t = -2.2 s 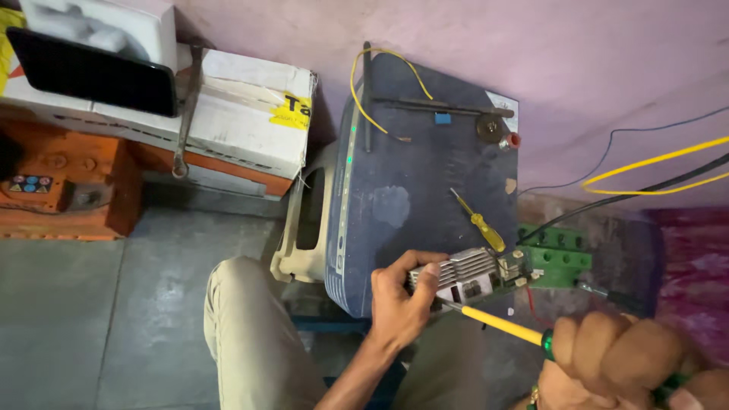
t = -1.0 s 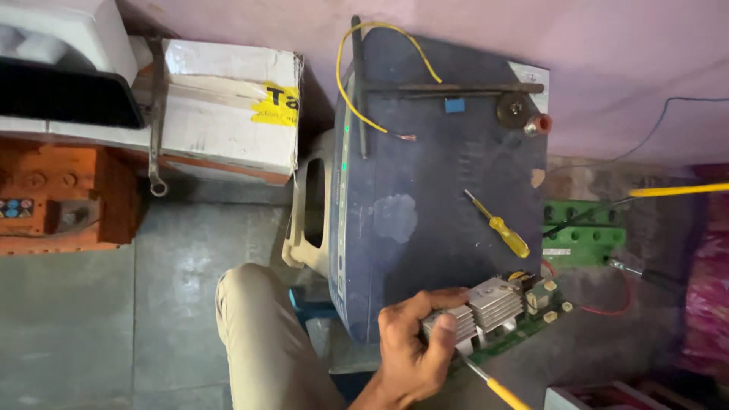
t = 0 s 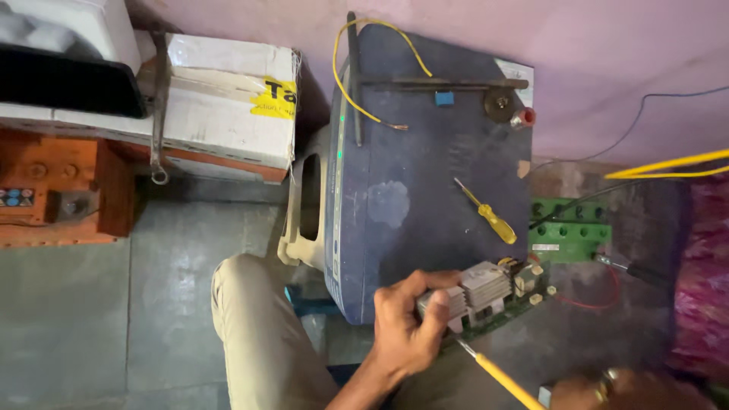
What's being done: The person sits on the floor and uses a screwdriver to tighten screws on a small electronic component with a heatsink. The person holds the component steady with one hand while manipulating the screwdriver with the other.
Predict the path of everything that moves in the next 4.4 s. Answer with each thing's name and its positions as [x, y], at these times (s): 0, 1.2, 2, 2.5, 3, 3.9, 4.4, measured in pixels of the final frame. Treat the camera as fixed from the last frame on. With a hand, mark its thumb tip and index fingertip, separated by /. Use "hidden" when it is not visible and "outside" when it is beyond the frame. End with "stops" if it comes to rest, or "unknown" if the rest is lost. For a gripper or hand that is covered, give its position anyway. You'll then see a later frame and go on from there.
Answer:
circuit board with silver heatsinks: [485, 296] [476, 279] stops
left hand: [444, 291]/[450, 280] [432, 259]/[446, 254] [433, 260]/[444, 253] [429, 258]/[440, 251] [432, 264]/[443, 257] stops

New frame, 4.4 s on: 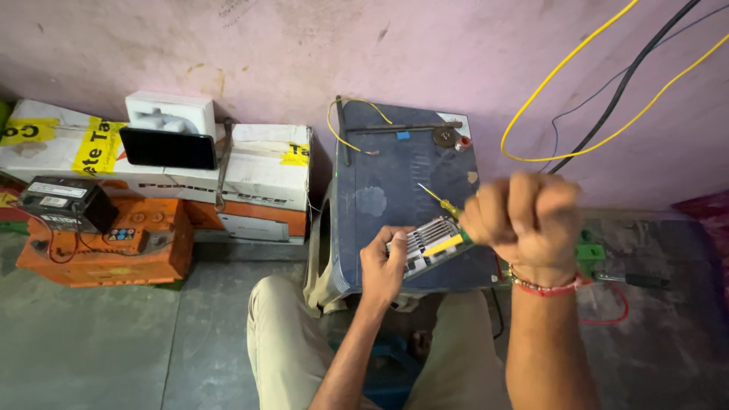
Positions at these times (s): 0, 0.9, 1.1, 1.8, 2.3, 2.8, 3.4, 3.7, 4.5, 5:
green-handled screwdriver with yellow shaft: [460, 238] [475, 253] [463, 244] [472, 235] [462, 251] [455, 259] [452, 271] [468, 244] [472, 233] [473, 246]
right hand: [571, 191]/[522, 227] [575, 231]/[529, 241] [575, 215]/[522, 244] [567, 196]/[527, 214] [577, 225]/[526, 256] [588, 260]/[524, 274] [610, 314]/[529, 302] [486, 221]/[499, 202] [495, 215]/[531, 183] [515, 231]/[528, 189]

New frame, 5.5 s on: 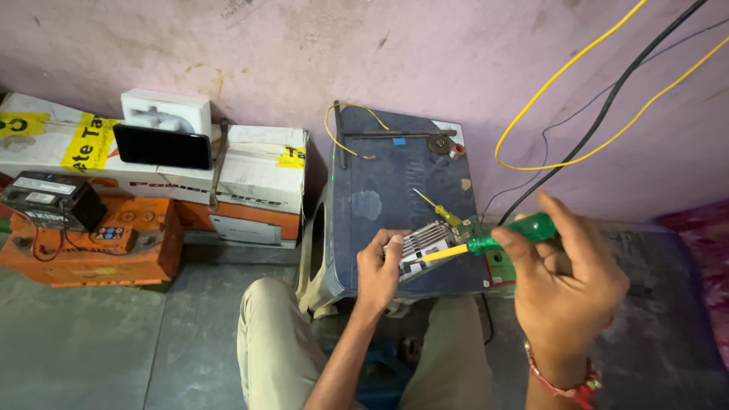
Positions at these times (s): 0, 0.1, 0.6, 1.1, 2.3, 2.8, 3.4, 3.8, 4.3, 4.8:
right hand: [498, 231]/[537, 201] [507, 237]/[546, 209] [487, 236]/[549, 218] [497, 252]/[515, 222] [514, 232]/[538, 199] [515, 240]/[539, 204] [514, 246]/[546, 210] [514, 235]/[542, 215] [497, 236]/[537, 220] [493, 240]/[527, 220]

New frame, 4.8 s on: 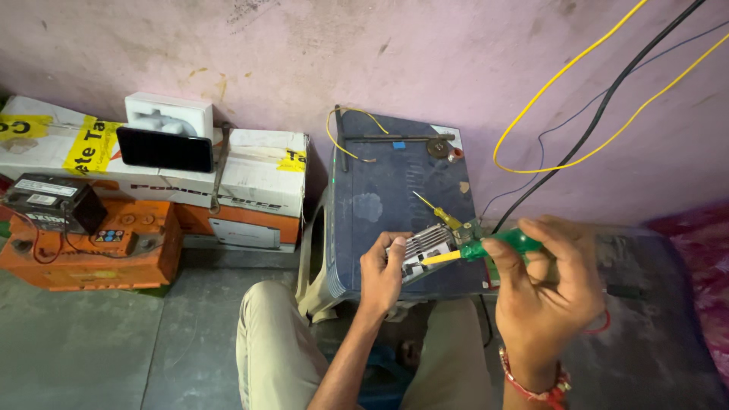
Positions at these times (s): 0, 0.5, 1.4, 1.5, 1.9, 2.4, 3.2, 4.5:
green-handled screwdriver with yellow shaft: [465, 253] [466, 253] [470, 250] [467, 251] [477, 256] [469, 261] [471, 272] [485, 322]
right hand: [490, 240]/[524, 220] [487, 241]/[520, 218] [502, 249]/[523, 217] [490, 247]/[519, 220] [513, 255]/[536, 218] [504, 262]/[529, 222] [509, 281]/[536, 231] [410, 267]/[415, 263]

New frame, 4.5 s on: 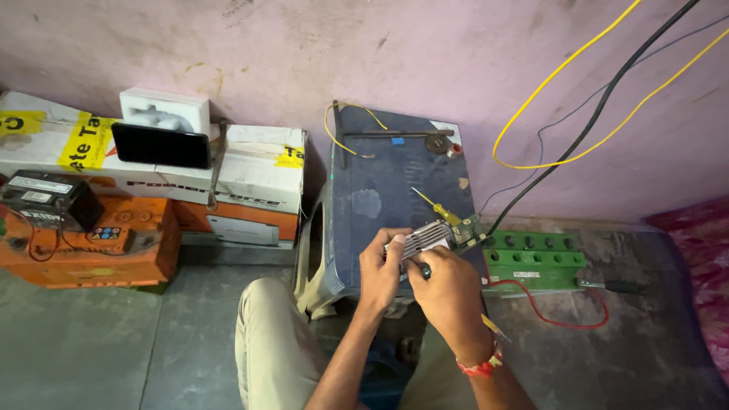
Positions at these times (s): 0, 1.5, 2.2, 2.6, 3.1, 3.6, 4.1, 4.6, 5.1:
green-handled screwdriver with yellow shaft: [483, 318] [426, 274] [427, 274] [503, 300] [495, 264] [491, 264] [488, 252] [478, 253] [472, 254]
right hand: [407, 263]/[412, 259] [405, 265]/[412, 261] [410, 266]/[416, 262] [533, 279]/[545, 239] [535, 260]/[583, 256] [527, 255]/[577, 255] [537, 248]/[562, 215] [515, 250]/[553, 215] [500, 249]/[541, 205]

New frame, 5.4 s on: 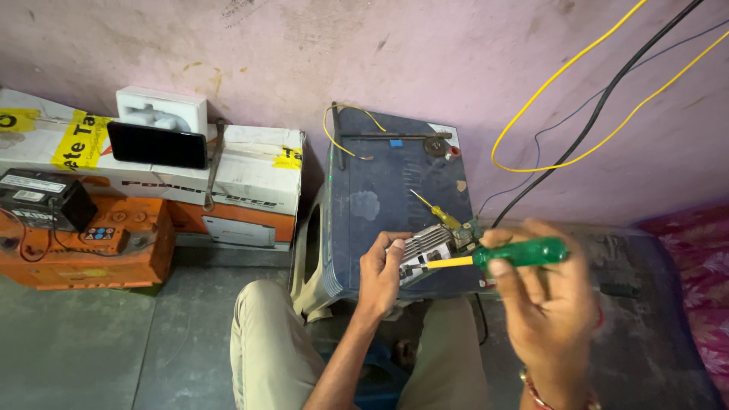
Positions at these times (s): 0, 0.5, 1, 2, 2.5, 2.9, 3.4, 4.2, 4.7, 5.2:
green-handled screwdriver with yellow shaft: [477, 260] [466, 262] [480, 269] [481, 253] [472, 265] [481, 267] [537, 271] [423, 272] [415, 276] [418, 276]
right hand: [493, 266]/[522, 228] [453, 264]/[470, 241] [442, 265]/[463, 253] [458, 262]/[471, 239] [451, 263]/[473, 234] [442, 263]/[447, 252] [483, 265]/[479, 257] [411, 272]/[422, 272] [409, 273]/[415, 268] [407, 276]/[412, 269]

